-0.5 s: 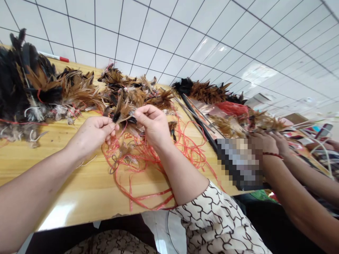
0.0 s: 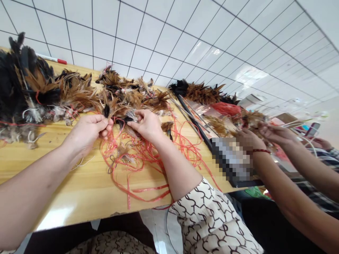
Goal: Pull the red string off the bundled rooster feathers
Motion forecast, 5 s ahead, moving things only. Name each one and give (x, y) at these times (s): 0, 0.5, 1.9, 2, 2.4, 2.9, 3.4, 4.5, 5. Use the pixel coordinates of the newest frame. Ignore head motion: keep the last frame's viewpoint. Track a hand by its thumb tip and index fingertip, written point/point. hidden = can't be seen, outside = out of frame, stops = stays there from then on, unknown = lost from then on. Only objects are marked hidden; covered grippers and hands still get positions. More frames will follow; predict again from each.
small bunch of brown and black feathers: (110, 109) (110, 109) (119, 115) (118, 116) stops
left hand: (108, 122)/(112, 125) (108, 122)/(112, 125) (114, 125)/(117, 127) (113, 126)/(118, 128) (113, 131)/(120, 128) (116, 135)/(121, 133) (114, 138)/(120, 134) (117, 127)/(118, 131) (120, 127)/(118, 131)
right hand: (128, 123)/(132, 119) (134, 119)/(138, 121) (123, 113)/(133, 123) (122, 114)/(133, 124) (115, 117)/(125, 129) (114, 118)/(120, 132) (115, 118)/(121, 130) (114, 122)/(121, 131) (113, 124)/(119, 133)

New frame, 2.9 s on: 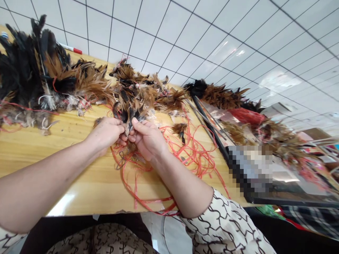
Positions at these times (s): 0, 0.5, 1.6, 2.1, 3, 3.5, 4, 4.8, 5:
small bunch of brown and black feathers: (128, 113) (128, 113) (131, 112) (130, 112) (136, 114) (134, 113) (137, 112) (141, 114) (144, 109)
left hand: (128, 132)/(134, 130) (125, 135)/(133, 131) (130, 123)/(130, 128) (133, 124)/(132, 128) (125, 123)/(131, 125) (119, 128)/(127, 123) (122, 128)/(130, 127) (128, 133)/(138, 120) (126, 132)/(143, 113)
right hand: (129, 113)/(134, 129) (130, 113)/(134, 127) (127, 117)/(134, 128) (126, 120)/(132, 130) (123, 120)/(129, 130) (120, 123)/(121, 125) (127, 116)/(127, 126) (130, 116)/(133, 119) (139, 108)/(140, 115)

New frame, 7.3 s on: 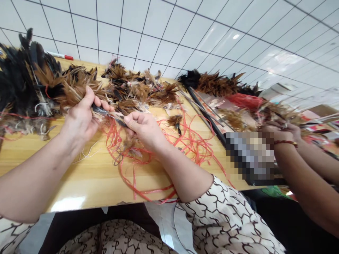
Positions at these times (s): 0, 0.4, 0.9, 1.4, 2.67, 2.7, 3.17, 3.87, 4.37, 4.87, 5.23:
small bunch of brown and black feathers: (86, 99) (88, 99) (103, 109) (94, 103) (95, 102) (95, 102) (105, 109) (87, 98) (91, 100) (103, 111) (107, 112)
left hand: (91, 77)/(97, 104) (91, 88)/(103, 104) (119, 95)/(119, 117) (107, 96)/(107, 105) (110, 90)/(107, 107) (110, 90)/(107, 107) (117, 109)/(117, 121) (96, 88)/(103, 99) (107, 84)/(107, 104) (114, 101)/(116, 109) (125, 103)/(121, 114)
right hand: (119, 113)/(127, 126) (147, 93)/(144, 107) (125, 108)/(126, 121) (114, 120)/(120, 133) (111, 131)/(118, 129) (111, 131)/(117, 131) (119, 118)/(123, 131) (106, 135)/(113, 126) (107, 135)/(113, 140) (112, 128)/(115, 130) (109, 130)/(114, 131)

